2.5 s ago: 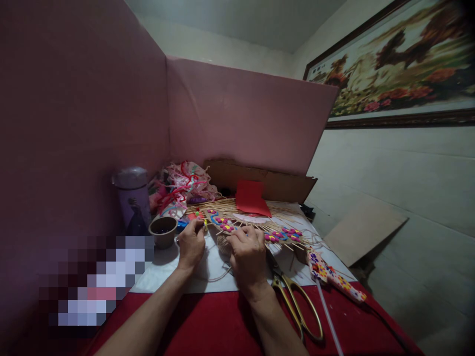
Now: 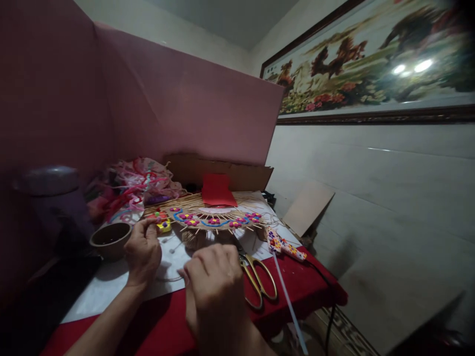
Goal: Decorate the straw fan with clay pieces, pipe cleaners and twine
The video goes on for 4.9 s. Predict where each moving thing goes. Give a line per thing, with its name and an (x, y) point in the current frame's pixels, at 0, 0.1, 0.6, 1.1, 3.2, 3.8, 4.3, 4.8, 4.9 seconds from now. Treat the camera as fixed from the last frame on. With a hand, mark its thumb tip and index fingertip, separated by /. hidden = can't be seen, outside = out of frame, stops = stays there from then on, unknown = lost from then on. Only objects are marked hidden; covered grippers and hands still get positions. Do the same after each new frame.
pink pipe cleaner: hidden hidden hidden hidden hidden hidden (192, 165) (187, 229) (184, 252)
left hand: (153, 225)/(156, 220) (155, 225)/(158, 221) (162, 228)/(166, 235) (167, 228)/(168, 245) (193, 258)/(196, 264) (195, 251)/(193, 264) (187, 244)/(188, 255) (170, 232)/(171, 226) (173, 232)/(176, 218)
right hand: (183, 267)/(188, 275) (192, 295)/(202, 303) (297, 245)/(296, 252) (289, 249)/(286, 244) (159, 197)/(163, 196) unknown

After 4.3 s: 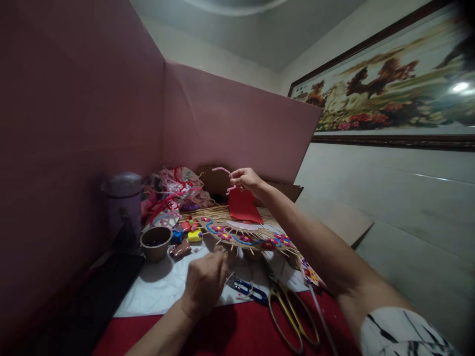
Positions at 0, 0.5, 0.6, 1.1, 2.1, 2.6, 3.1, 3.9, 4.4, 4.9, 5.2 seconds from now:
pink pipe cleaner: (231, 178) (234, 245) (230, 268) (224, 289) (214, 263) (214, 267) (215, 271) (218, 264) (220, 267) stops
left hand: (225, 259)/(225, 269) (213, 244)/(213, 237) (218, 245)/(219, 230) (224, 240)/(224, 236) (217, 264)/(217, 272) (215, 261)/(210, 265) (218, 270)/(211, 276) (220, 266)/(217, 271) stops
right hand: (229, 182)/(228, 181) (240, 245)/(241, 254) (232, 260)/(233, 269) (218, 279)/(214, 267) (212, 280)/(212, 281) (214, 270)/(211, 279) (219, 269)/(216, 278) (222, 264)/(217, 272) stops

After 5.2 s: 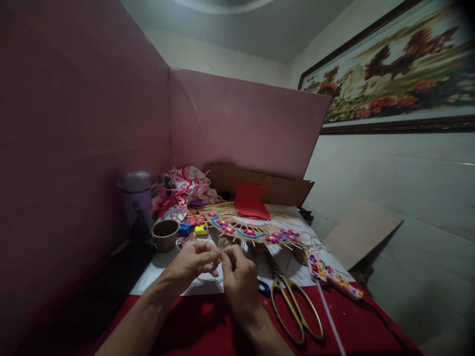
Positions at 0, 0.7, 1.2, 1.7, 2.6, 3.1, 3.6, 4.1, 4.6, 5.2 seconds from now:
right hand: (224, 254)/(220, 258) (226, 252)/(222, 256) (226, 253)/(219, 259) (221, 258)/(216, 261) (222, 259)/(216, 262) (224, 255)/(219, 259) (223, 258)/(218, 263) (226, 256)/(221, 260) (225, 261)/(218, 268) (222, 261)/(215, 267)

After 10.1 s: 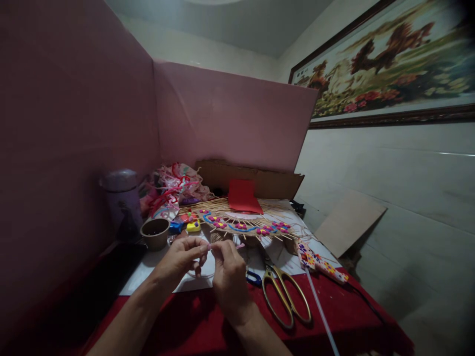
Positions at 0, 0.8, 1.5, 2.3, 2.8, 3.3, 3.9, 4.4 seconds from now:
pink pipe cleaner: (210, 246) (213, 246) (209, 249) (208, 252) (204, 255) (207, 250) (206, 257) (204, 253)
left hand: (211, 246)/(207, 255) (214, 246)/(211, 254) (210, 247)/(204, 258) (209, 250)/(203, 258) (209, 255)/(200, 262) (208, 247)/(205, 258) (211, 260)/(204, 264) (204, 251)/(202, 257)
right hand: (219, 250)/(210, 253) (219, 249)/(213, 251) (216, 253)/(210, 259) (215, 253)/(208, 257) (210, 259)/(203, 262) (216, 252)/(211, 259) (212, 256)/(207, 262) (208, 261)/(203, 270)

